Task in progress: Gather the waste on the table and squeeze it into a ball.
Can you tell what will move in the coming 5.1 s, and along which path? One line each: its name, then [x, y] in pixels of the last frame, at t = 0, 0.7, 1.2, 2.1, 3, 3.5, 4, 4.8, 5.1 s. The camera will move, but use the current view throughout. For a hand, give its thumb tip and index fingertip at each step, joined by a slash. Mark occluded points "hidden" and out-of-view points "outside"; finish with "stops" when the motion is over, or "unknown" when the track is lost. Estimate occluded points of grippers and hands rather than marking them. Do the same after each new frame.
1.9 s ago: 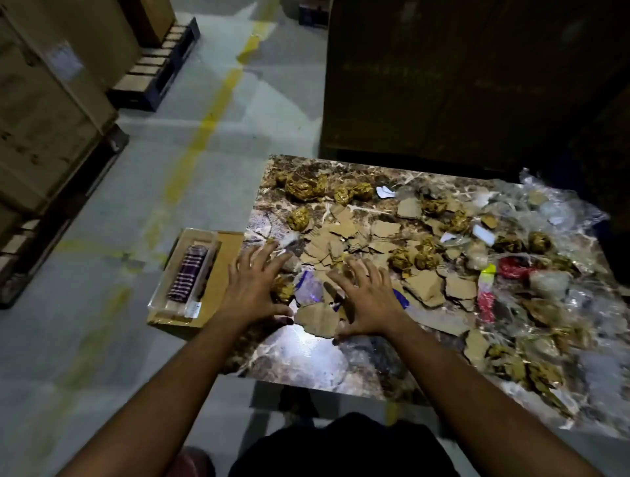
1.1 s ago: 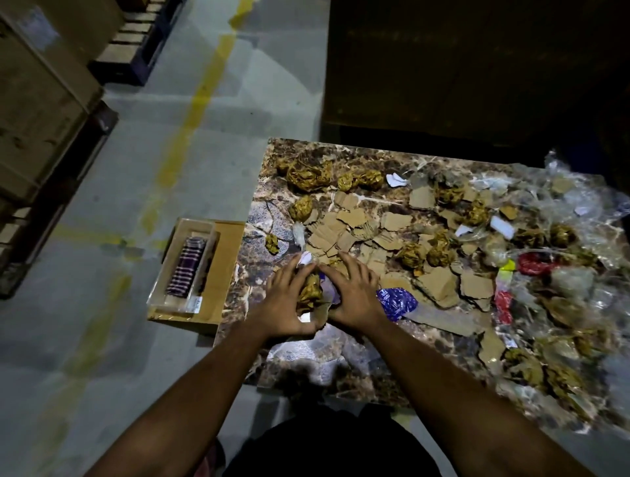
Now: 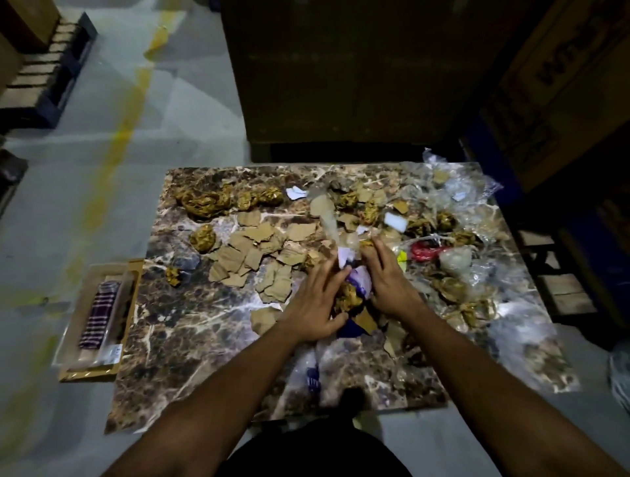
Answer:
bunch of cardboard, tape and plastic scraps: [350, 290] [340, 294] [347, 297] [356, 304] [363, 244] [364, 253] [352, 254] [341, 262] [333, 265]
blue printed wrapper: [350, 328] [350, 328] [350, 328] [349, 316] [370, 231] [366, 243] [366, 252] [339, 259] [325, 256]
left hand: [348, 313]/[346, 265] [309, 378]/[290, 317] [338, 362]/[336, 316] [329, 325]/[323, 309] [359, 235]/[357, 211] [370, 243]/[367, 227] [352, 240]/[347, 230] [289, 222]/[287, 211] [208, 217]/[200, 197]
right hand: [360, 283]/[360, 247] [403, 333]/[418, 293] [374, 356]/[398, 314] [389, 332]/[390, 324] [369, 249]/[370, 239] [359, 275]/[365, 234] [355, 243]/[351, 226] [336, 265]/[336, 246] [324, 261]/[332, 248]

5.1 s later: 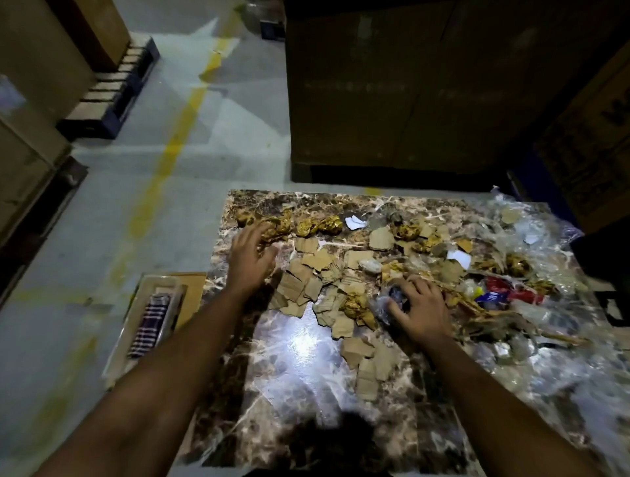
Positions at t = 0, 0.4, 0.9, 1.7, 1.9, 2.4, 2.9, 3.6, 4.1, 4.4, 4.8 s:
bunch of cardboard, tape and plastic scraps: [396, 303] [394, 301] [393, 298] [408, 287] [414, 293] [410, 304] [401, 304] [398, 302] [389, 307] [401, 306] [413, 303]
large crumpled brown tape wad: [268, 227] [288, 228] [366, 235] [389, 261] [401, 285] [403, 304] [398, 303] [398, 303] [402, 305] hidden hidden
left hand: [275, 244]/[269, 223] [285, 214]/[276, 194] [388, 257]/[388, 228] [412, 261]/[408, 267] [430, 282]/[430, 271] [403, 274]/[398, 266] [355, 265]/[343, 245] [298, 276]/[292, 249] [385, 305]/[375, 273] [411, 300]/[396, 273] [419, 298]/[410, 279]
right hand: [390, 299]/[395, 285] [383, 298]/[393, 282] [382, 298]/[391, 282] [394, 314]/[405, 275] [398, 322]/[410, 273] [394, 330]/[407, 262] [389, 322]/[396, 282] [389, 321]/[395, 283] [390, 316]/[396, 279] [395, 301]/[398, 275] [429, 310]/[413, 270]

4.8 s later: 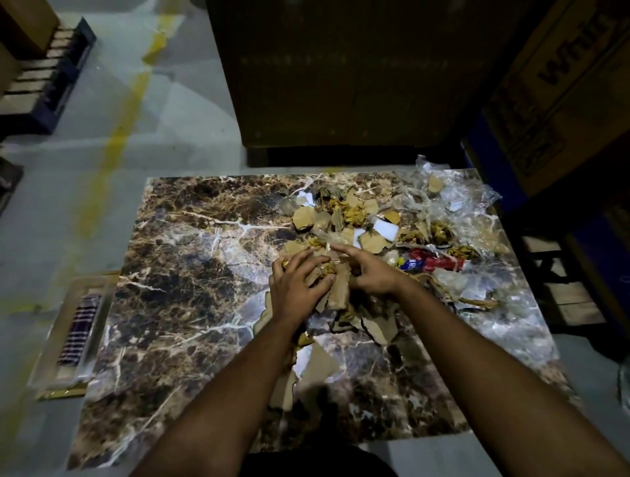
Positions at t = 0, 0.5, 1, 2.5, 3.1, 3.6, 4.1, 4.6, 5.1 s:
bunch of cardboard, tape and plastic scraps: [330, 280] [331, 289] [327, 291] [341, 290] [320, 282] [332, 278] [337, 288] [338, 290] [337, 279]
red plastic wrapper: [436, 261] [436, 261] [436, 261] [436, 261] [321, 190] [317, 203] stops
left hand: [333, 274]/[326, 256] [334, 278]/[326, 260] [333, 277]/[325, 259] [335, 282]/[322, 265] [321, 273]/[317, 262] [345, 281]/[325, 264] stops

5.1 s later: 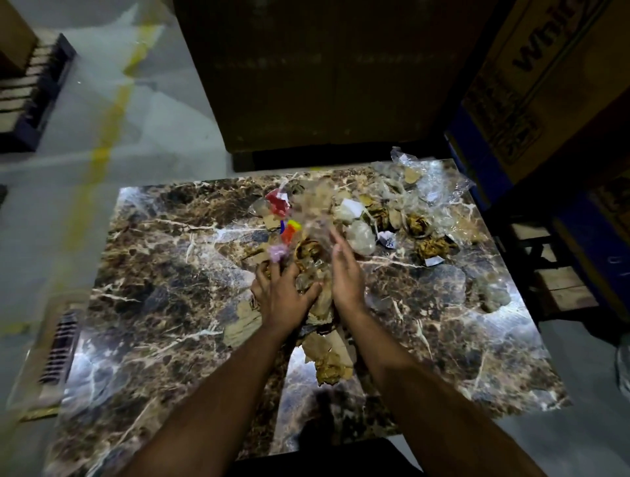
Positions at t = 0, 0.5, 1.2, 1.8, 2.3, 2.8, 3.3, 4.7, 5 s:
bunch of cardboard, tape and plastic scraps: [310, 277] [298, 277] [313, 272] [312, 269] [314, 265] [312, 263] [304, 267] [307, 278] [311, 279]
red plastic wrapper: [279, 203] [279, 203] [279, 203] [279, 203] [279, 203] [279, 203] [293, 199] hidden [289, 234]
crumpled clear plastic film: [431, 183] [431, 183] [431, 183] [431, 183] [379, 195] [389, 193] stops
left hand: [319, 283]/[299, 266] [297, 281]/[287, 265] [325, 287]/[269, 251] [323, 289]/[266, 255] [324, 289]/[270, 255] [322, 288]/[270, 259] [325, 284]/[276, 260] [318, 281]/[301, 261] [325, 283]/[292, 233]
right hand: [335, 245]/[332, 228] [296, 284]/[289, 276] [451, 244]/[453, 240] [419, 227]/[419, 207] [349, 243]/[341, 235] [366, 241]/[366, 240] [275, 188]/[268, 176] [304, 262]/[297, 253] [306, 270]/[298, 248]

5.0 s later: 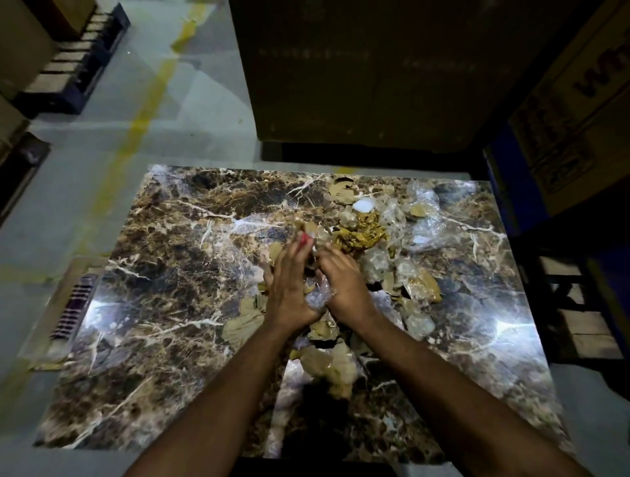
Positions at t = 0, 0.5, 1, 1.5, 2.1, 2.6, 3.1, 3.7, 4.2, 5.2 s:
bunch of cardboard, tape and plastic scraps: [320, 287] [331, 285] [333, 286] [337, 282] [327, 286] [328, 284] [340, 286] [333, 287] [340, 292] [343, 297]
red plastic wrapper: [305, 239] [330, 254] [327, 254] [325, 253] hidden hidden hidden hidden hidden hidden
white rectangular piece: [364, 205] [364, 205] [364, 205] [364, 205] [321, 203] [346, 206] [362, 206] [364, 207] [420, 260] [431, 312]
crumpled clear plastic film: [415, 216] [415, 216] [415, 216] [396, 232] [380, 256] [366, 240] [352, 245] [347, 245] [360, 239] [379, 244]
left hand: [334, 295]/[308, 238] [324, 310]/[334, 257] [331, 316]/[329, 265] [332, 316]/[329, 264] [344, 296]/[305, 242] [335, 308]/[320, 246] [343, 307]/[322, 249] [345, 309]/[324, 257] [336, 316]/[320, 260] [336, 306]/[317, 250]
right hand: [317, 278]/[312, 253] [337, 279]/[351, 243] [372, 237]/[359, 229] [389, 189]/[372, 187] [304, 250]/[313, 221] [330, 240]/[346, 214] [399, 234]/[394, 227] [316, 197]/[309, 195] [391, 235]/[388, 240] [420, 262]/[406, 255]

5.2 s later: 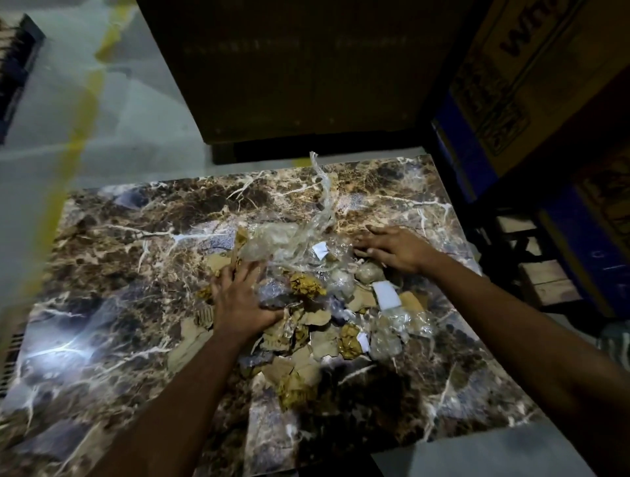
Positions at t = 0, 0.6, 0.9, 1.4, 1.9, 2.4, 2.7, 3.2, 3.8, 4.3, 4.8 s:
bunch of cardboard, tape and plastic scraps: [295, 297] [297, 302] [295, 301] [288, 306] [291, 308] [292, 299] [287, 299] [283, 296] [268, 319] [278, 324] [274, 335]
red plastic wrapper: hidden hidden hidden [246, 268] [257, 255] [268, 240] [267, 236] [267, 236] [263, 240] [257, 244] [246, 257]
white rectangular piece: [386, 295] [366, 306] [364, 305] [360, 303] [344, 304] stops
crumpled clear plastic film: [290, 239] [290, 239] [290, 239] [290, 239] [290, 239] [290, 239] [290, 239] [274, 220] [202, 308] [231, 352] [227, 378]
left hand: [288, 308]/[260, 254] [285, 311]/[260, 258] [286, 311]/[257, 258] [289, 312]/[256, 256] [290, 306]/[262, 256] [278, 288]/[254, 236] [216, 268]/[220, 249] [226, 266]/[228, 245] [215, 248]/[219, 234] [268, 296]/[260, 255] [216, 267]/[224, 237]
right hand: [367, 247]/[356, 241] [365, 299]/[369, 278] [342, 294]/[344, 268] [353, 329]/[368, 302] [351, 323]/[345, 304] [339, 253]/[335, 236] [370, 217]/[366, 209] [309, 215]/[307, 189] [283, 281]/[272, 255] [322, 291]/[309, 246] [329, 285]/[324, 248]

